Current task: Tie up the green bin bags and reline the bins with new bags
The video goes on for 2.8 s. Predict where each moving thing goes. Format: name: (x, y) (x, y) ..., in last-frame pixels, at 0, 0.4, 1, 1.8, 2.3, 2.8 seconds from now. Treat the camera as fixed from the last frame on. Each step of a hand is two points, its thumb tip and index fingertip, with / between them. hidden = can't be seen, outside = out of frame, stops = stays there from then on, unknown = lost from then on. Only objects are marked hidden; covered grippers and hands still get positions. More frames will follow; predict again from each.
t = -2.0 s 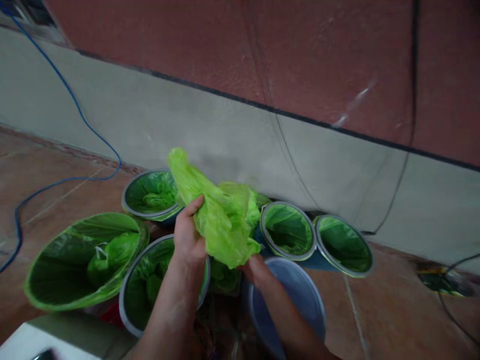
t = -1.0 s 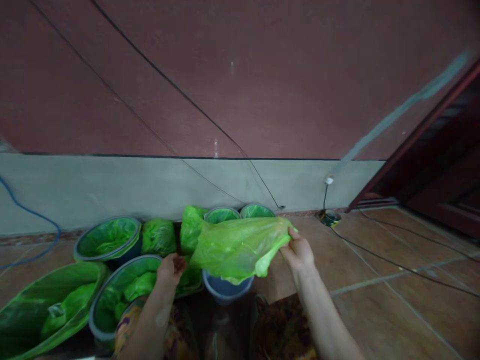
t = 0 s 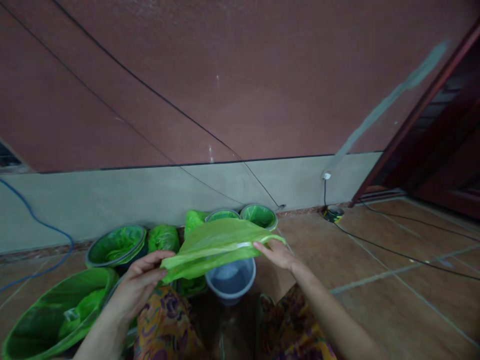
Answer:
green plastic bin bag: (221, 247) (221, 247) (223, 268) (262, 266) (264, 239) (257, 227)
left hand: (170, 270)/(173, 255) (153, 233)/(154, 225) (182, 254)/(185, 245) (197, 254)/(200, 246) (203, 251)/(206, 241) (200, 239)/(201, 231)
right hand: (255, 247)/(254, 244) (274, 247)/(269, 250) (259, 295)/(250, 293) (218, 275)/(210, 268) (214, 236)/(196, 233) (210, 237)/(202, 237)

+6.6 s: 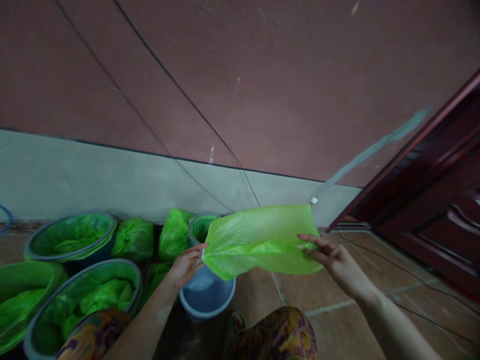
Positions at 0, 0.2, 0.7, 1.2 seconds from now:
green plastic bin bag: (261, 241) (265, 244) (272, 264) (270, 241)
right hand: (303, 248)/(296, 238) (300, 251)/(294, 233) (331, 242)/(323, 235) (330, 241)/(328, 240)

